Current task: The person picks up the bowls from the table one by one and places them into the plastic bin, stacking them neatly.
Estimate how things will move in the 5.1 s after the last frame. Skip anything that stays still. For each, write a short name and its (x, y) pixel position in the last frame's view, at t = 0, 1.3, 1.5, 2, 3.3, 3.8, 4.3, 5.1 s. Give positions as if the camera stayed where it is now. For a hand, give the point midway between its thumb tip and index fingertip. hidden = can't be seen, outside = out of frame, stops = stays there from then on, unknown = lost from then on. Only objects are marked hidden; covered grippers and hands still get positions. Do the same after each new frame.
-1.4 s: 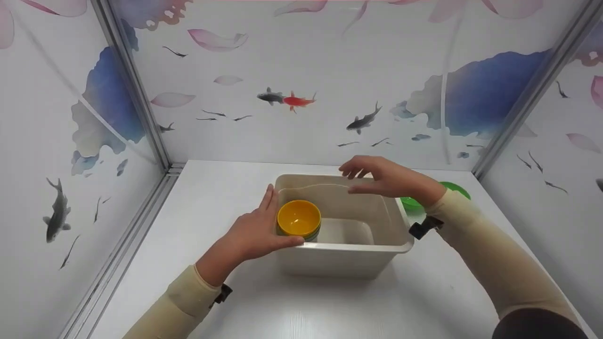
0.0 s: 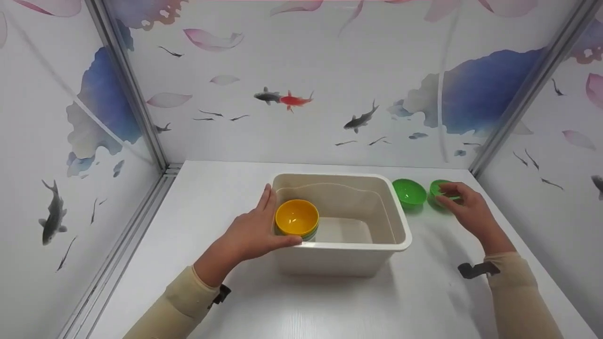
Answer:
green plastic bowl: (441, 193) (448, 195) (448, 194) (449, 194) (451, 194) (448, 188) (443, 180) (424, 167)
right hand: (440, 193) (457, 196) (457, 196) (456, 196) (459, 193) (457, 188) (449, 180) (431, 169)

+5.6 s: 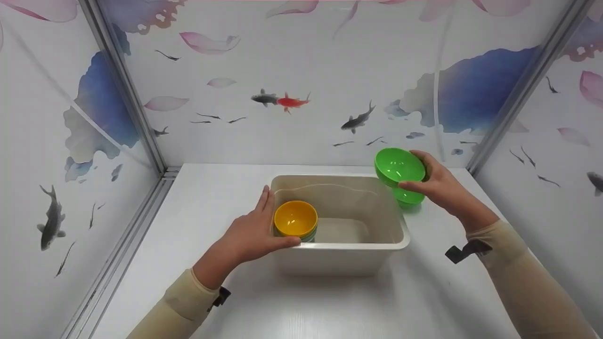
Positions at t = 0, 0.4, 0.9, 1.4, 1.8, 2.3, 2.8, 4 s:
green plastic bowl: (399, 168) (378, 172) (354, 177) (338, 178) (326, 178) (315, 181) (303, 188) (294, 207)
right hand: (407, 169) (386, 175) (362, 180) (346, 180) (335, 180) (323, 182) (313, 189) (302, 207)

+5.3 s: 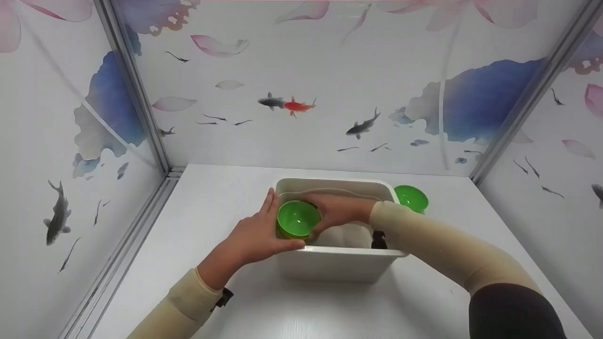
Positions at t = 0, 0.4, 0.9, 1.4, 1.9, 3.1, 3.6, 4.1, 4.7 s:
right hand: (304, 219) (309, 213) (320, 196) (361, 180) (405, 189) (424, 202) (420, 200) (418, 199) (415, 198)

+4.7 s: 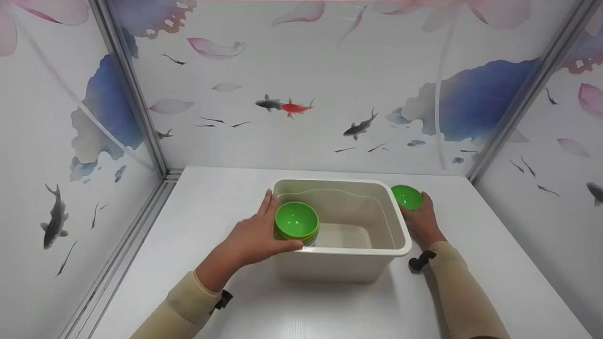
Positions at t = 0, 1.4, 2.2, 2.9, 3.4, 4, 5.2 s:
green plastic bowl: (406, 199) (418, 194) (415, 180) (398, 180) (375, 188) (348, 191) (327, 189)
right hand: (412, 198) (424, 194) (422, 181) (404, 181) (381, 188) (355, 193) (335, 190)

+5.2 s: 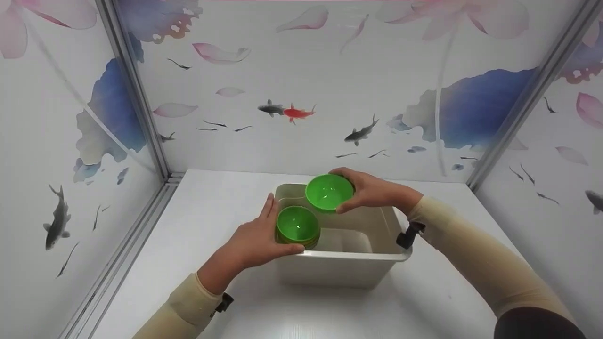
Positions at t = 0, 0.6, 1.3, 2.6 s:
green plastic bowl: (330, 193) (310, 200) (301, 209) (297, 221)
right hand: (336, 195) (318, 202) (308, 210) (303, 220)

